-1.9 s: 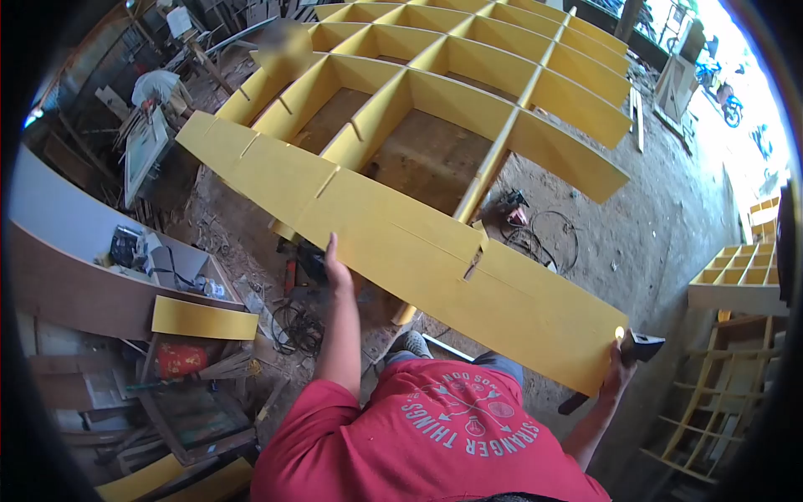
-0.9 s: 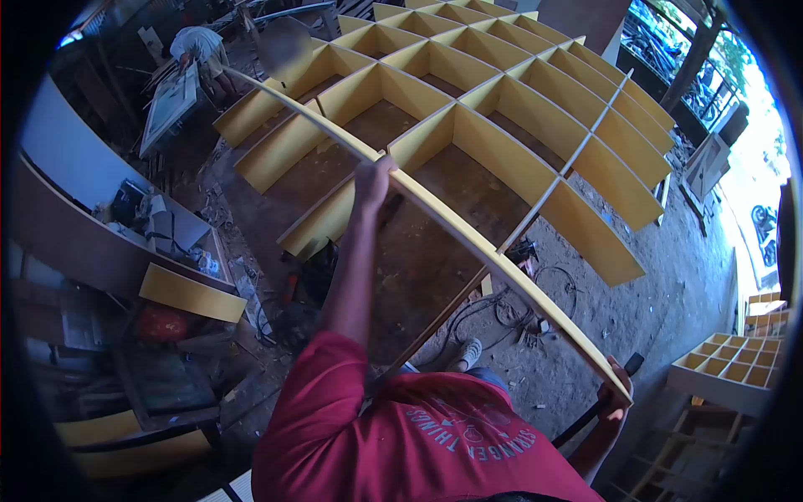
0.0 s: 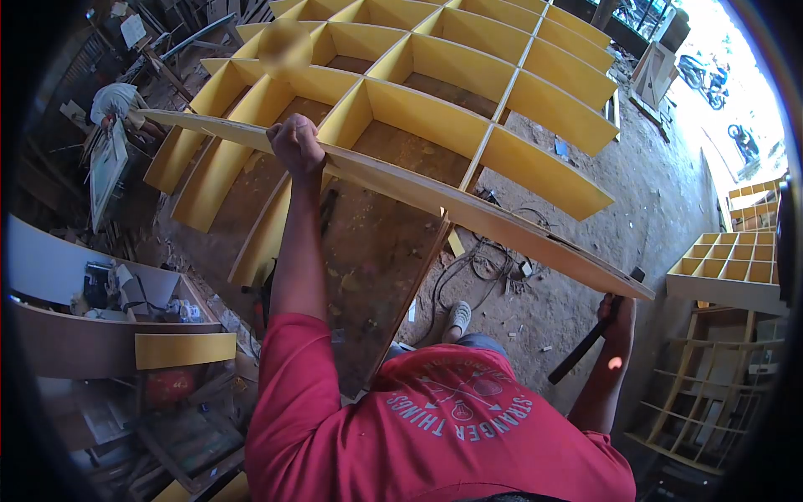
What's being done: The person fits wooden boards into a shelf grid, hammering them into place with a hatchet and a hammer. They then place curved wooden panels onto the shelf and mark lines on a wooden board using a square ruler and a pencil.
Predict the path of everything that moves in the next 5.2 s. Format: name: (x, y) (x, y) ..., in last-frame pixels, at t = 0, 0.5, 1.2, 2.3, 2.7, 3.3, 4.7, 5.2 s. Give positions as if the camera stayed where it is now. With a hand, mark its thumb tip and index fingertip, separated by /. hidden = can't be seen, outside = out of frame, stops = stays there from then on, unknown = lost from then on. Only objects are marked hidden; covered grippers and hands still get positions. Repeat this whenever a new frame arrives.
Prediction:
long yellow slotted board: (370, 173) (374, 177) (329, 169) (270, 174) (326, 113) stops
hatchet with dark handle: (602, 324) (591, 320) (610, 318) (590, 373) (471, 418) (361, 456) (147, 210) (166, 169)
left hand: (305, 119)/(310, 132) (327, 119)/(328, 134) (300, 134)/(259, 141) (310, 231)/(311, 217) (286, 343)/(288, 330) (264, 416)/(263, 404) (119, 258)/(119, 251) (129, 156)/(137, 155)
right hand: (621, 282)/(613, 287) (608, 281)/(599, 285) (615, 274)/(609, 284) (594, 334)/(593, 345) (449, 405)/(460, 413) (345, 451)/(353, 450) (149, 211)/(152, 202) (165, 175)/(169, 167)

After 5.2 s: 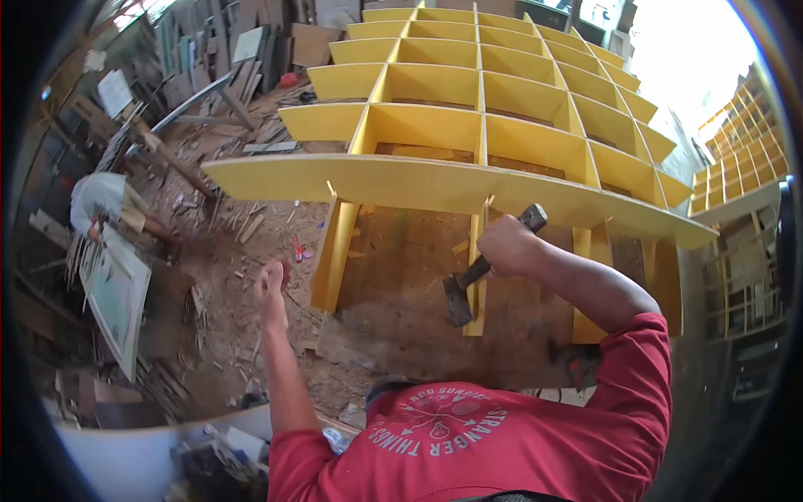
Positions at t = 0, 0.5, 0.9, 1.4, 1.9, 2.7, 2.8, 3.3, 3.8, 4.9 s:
long yellow slotted board: (483, 188) (451, 185) (447, 184) (458, 178) (464, 176) (453, 185) (459, 187) (497, 194) (497, 194) (517, 201)
hatchet with dark handle: (483, 266) (480, 220) (473, 217) (485, 191) (484, 197) (487, 181) (509, 168) (534, 199) (580, 229) (638, 261)
left hand: (274, 265)/(280, 262) (284, 174)/(301, 176) (282, 174)/(297, 175) (284, 162)/(299, 166) (286, 157)/(300, 160) (297, 173)/(313, 182) (301, 173)/(313, 181) (236, 225)/(256, 205) (566, 477)/(628, 453) (591, 208)/(583, 193)
right hand: (499, 274)/(499, 260) (501, 219)/(506, 215) (495, 209)/(498, 205) (503, 195)/(508, 190) (503, 200)/(504, 194) (496, 196)/(506, 200) (518, 182)/(517, 190) (535, 206)/(532, 222) (577, 239)/(570, 257) (637, 272)/(631, 282)

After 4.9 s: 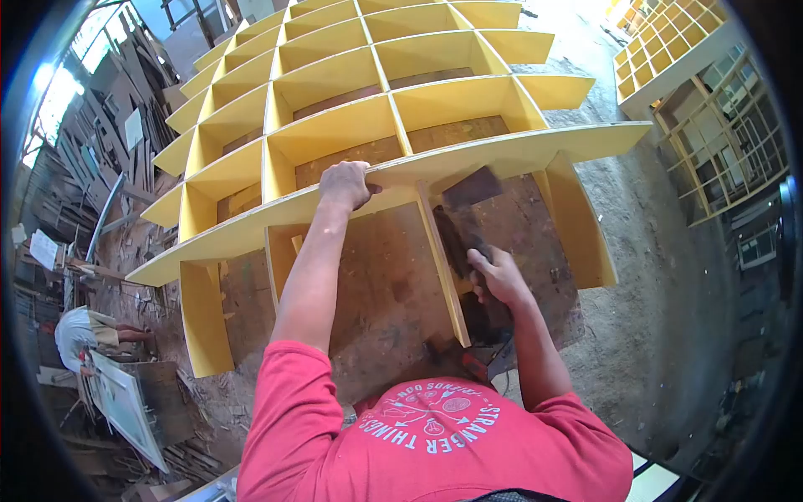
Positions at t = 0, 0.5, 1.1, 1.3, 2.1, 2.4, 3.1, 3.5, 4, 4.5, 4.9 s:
long yellow slotted board: (370, 186) (387, 187) (386, 186) (373, 194) (355, 194) (351, 198) (345, 201) (350, 201) (350, 203) (355, 208) (355, 208)
hatchet with dark handle: (472, 232) (495, 157) (458, 155) (427, 179) (418, 187) (356, 214) (239, 221) (233, 224) (251, 225) (266, 239) (263, 239)
left hand: (380, 190)/(366, 175) (383, 191)/(368, 181) (384, 193)/(370, 180) (388, 194)/(369, 182) (374, 193)/(361, 171) (234, 209)/(228, 202) (227, 219)/(230, 221) (230, 217)/(235, 222) (229, 220)/(235, 223) stops
right hand: (470, 251)/(472, 263) (502, 191)/(516, 191) (462, 197)/(479, 195) (439, 215)/(455, 211) (428, 223)/(447, 215) (355, 242)/(376, 241) (240, 262)/(259, 257) (235, 263)/(253, 261) (249, 262)/(267, 258) (270, 269)/(288, 266) (265, 268)/(282, 265)

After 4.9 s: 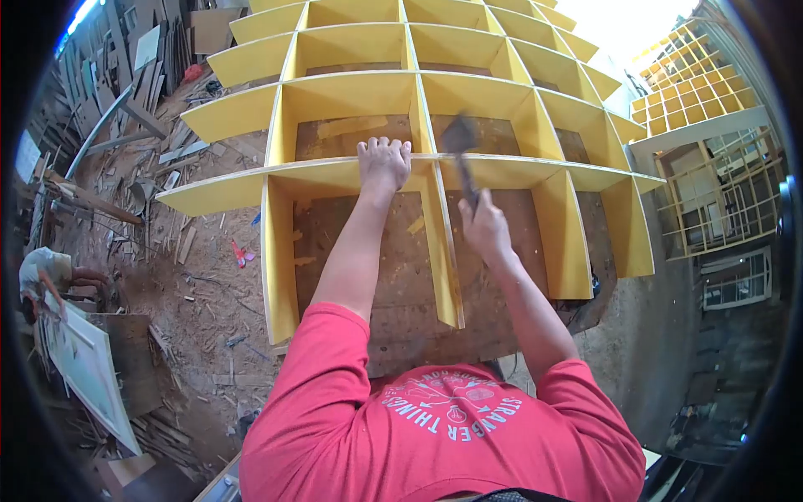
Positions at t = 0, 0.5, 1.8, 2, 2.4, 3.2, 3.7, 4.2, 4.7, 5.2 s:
long yellow slotted board: (452, 173) (461, 174) (468, 164) stops
hatchet with dark handle: (465, 172) (459, 172) (657, 178) (644, 185) (633, 191) (521, 178) (390, 155) (284, 188) (488, 290) (534, 328)
left hand: (406, 144)/(395, 150) (405, 145)/(394, 153) (578, 205)/(567, 171) (586, 204)/(578, 168) (587, 204)/(577, 170) (468, 284)/(425, 261) (275, 279)/(259, 279) (273, 278)/(262, 282) (276, 279)/(262, 278) (297, 336)/(273, 327)
right hand: (463, 203)/(477, 204) (469, 203)/(482, 202) (649, 195)/(650, 199) (641, 201)/(643, 202) (627, 204)/(629, 205) (529, 209)/(533, 205) (402, 191)/(412, 186) (302, 220)/(316, 215) (501, 341)/(506, 330) (532, 352)/(534, 351)

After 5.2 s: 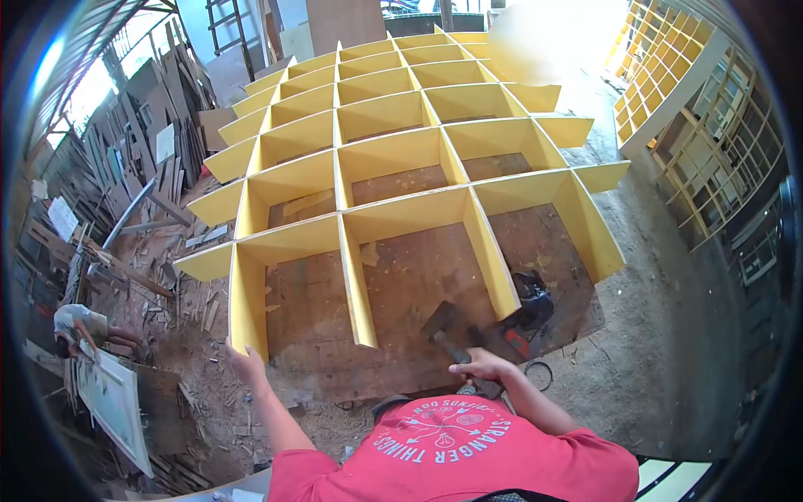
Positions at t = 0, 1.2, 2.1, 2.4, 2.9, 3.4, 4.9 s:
hatchet with dark handle: (452, 346) (462, 343) (455, 358) (468, 365) (584, 322) (626, 255) (611, 186)
left hand: (243, 347)/(227, 338) (391, 415)/(385, 412) (434, 352)/(437, 345) (476, 350)/(478, 342) (545, 272)/(500, 257) (536, 271)/(512, 250) (620, 252)/(612, 249)
right hand: (450, 370)/(459, 371) (469, 370)/(477, 353) (472, 390)/(481, 380) (489, 393)/(493, 383) (600, 361)/(602, 349) (638, 285)/(642, 276) (630, 207)/(625, 204)

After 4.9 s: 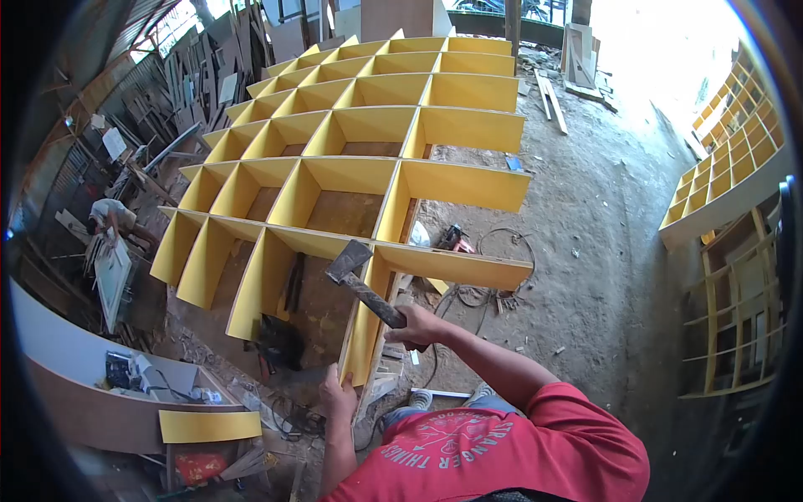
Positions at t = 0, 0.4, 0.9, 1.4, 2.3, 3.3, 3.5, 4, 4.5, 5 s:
hatchet with dark handle: (368, 292) (371, 266) (400, 272) (409, 253) (406, 263) (332, 324) (345, 328) (338, 320) stops
black plastic bag: (280, 343) (280, 343) (280, 343) (280, 343) (280, 343) (280, 343) (280, 343) (280, 343) (302, 343) (329, 348)
left hand: (350, 374)/(339, 363) (345, 370)/(334, 361) (344, 375)/(339, 360) (349, 379)/(341, 357) (349, 379)/(338, 357) (351, 380)/(350, 368) (353, 382)/(350, 367) (334, 382)/(334, 366) (292, 338)/(287, 336) (286, 339)/(285, 342)
right hand: (387, 337)/(398, 329) (373, 319)/(385, 310) (377, 320)/(388, 312) (399, 299)/(410, 283) (369, 306)/(383, 305) (297, 346)/(308, 344) (316, 352)/(317, 330) (328, 335)/(321, 312) (441, 386)/(447, 374) (432, 394)/(437, 382)

